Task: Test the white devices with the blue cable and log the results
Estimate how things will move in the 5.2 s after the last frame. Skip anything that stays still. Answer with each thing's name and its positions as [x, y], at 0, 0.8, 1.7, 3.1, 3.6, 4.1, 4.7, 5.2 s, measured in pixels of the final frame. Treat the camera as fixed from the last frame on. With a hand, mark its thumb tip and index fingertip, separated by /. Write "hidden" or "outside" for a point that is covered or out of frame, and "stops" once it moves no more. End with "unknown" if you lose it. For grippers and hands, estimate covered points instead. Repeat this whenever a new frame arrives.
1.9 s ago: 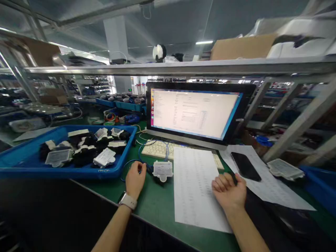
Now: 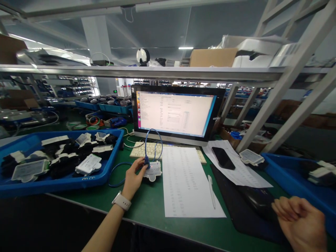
white pen: [212, 192] [212, 192] [212, 192] [212, 192] [212, 192] [212, 192] [210, 189] [227, 186]
black computer mouse: [258, 202] [250, 196] [246, 196] hidden hidden [248, 196] [252, 199] [252, 199]
left hand: [147, 166]/[145, 158] [146, 169]/[144, 162] [146, 169]/[145, 163] [145, 170]/[145, 163] [146, 169]/[146, 163] [146, 169]/[146, 163] [140, 168]/[139, 162] [140, 167]/[139, 161]
right hand: [291, 192]/[298, 212] [244, 194]/[243, 185] [242, 196]/[241, 187] unknown

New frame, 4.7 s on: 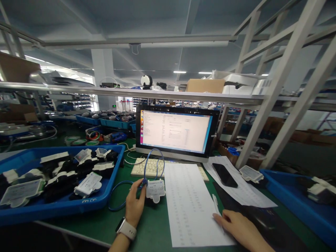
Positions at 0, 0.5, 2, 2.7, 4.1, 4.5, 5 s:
white pen: [217, 211] [234, 207] [240, 212] [216, 207] [218, 206] [217, 207] [220, 222]
right hand: [216, 213]/[226, 226] [221, 204]/[219, 208] [226, 207]/[221, 201] [203, 206]/[206, 212] [204, 206]/[207, 212] [204, 205]/[208, 212] [207, 214]/[204, 203]

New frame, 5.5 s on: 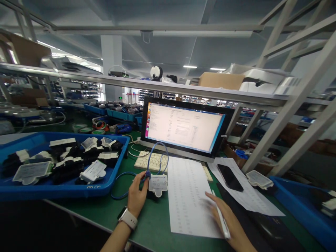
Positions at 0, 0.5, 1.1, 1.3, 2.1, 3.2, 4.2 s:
blue cable: [149, 161] [147, 160] [143, 159] [142, 157] [141, 156] [140, 156] [135, 154]
white pen: [221, 216] [224, 205] [229, 206] [222, 204] [220, 205] [221, 204] [231, 201]
left hand: [147, 179]/[147, 173] [147, 179]/[146, 173] [149, 178]/[146, 171] [148, 178]/[145, 171] [149, 178]/[145, 171] [149, 178]/[145, 171] [144, 175]/[138, 166]
right hand: [210, 206]/[205, 195] [209, 199]/[206, 199] [212, 199]/[214, 204] [210, 203]/[212, 209] [209, 203]/[212, 209] [211, 203]/[214, 209] [218, 194]/[220, 204]

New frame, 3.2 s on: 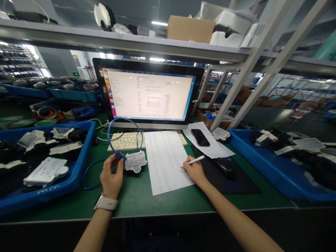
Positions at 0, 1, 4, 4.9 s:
blue cable: [109, 140] [102, 140] [105, 159] [105, 159]
white and black device: hidden hidden [307, 158] [261, 146]
white pen: [194, 161] [201, 157] [196, 170] [196, 170]
left hand: [123, 161]/[117, 155] [117, 159]/[107, 152] unknown
right hand: [185, 163]/[188, 167] [191, 154]/[193, 162] [292, 155]/[298, 153] [273, 139]/[265, 144]

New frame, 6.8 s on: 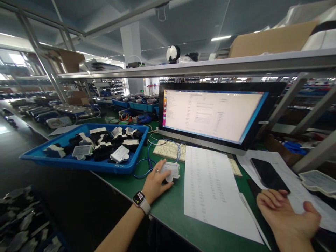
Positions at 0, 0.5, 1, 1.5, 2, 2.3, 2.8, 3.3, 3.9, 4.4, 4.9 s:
right hand: [302, 203]/[292, 192] [299, 201]/[292, 201] [299, 199]/[291, 203] [302, 194]/[288, 201] [304, 195]/[286, 200] [300, 195]/[286, 201] [293, 196]/[288, 203] [290, 196]/[288, 202] stops

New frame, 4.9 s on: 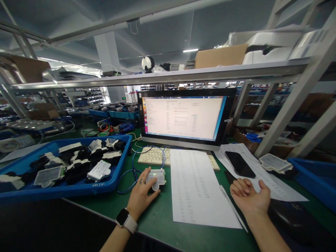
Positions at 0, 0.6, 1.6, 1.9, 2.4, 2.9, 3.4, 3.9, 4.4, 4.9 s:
blue cable: [133, 163] [133, 161] [148, 151] [150, 152] [151, 153] [149, 159] stops
black computer mouse: [289, 218] [289, 218] [289, 218] [289, 218] [289, 218] [279, 212] [274, 211] stops
left hand: [156, 189]/[156, 179] [138, 173]/[136, 174] [149, 172]/[147, 165] [151, 172]/[150, 166] [151, 172]/[150, 166] [150, 177]/[149, 170] stops
right hand: [253, 180]/[252, 186] [254, 181]/[253, 186] [258, 180]/[253, 189] [302, 192]/[294, 205] [333, 208]/[325, 222] [270, 209]/[269, 200] [269, 211]/[265, 199] stops

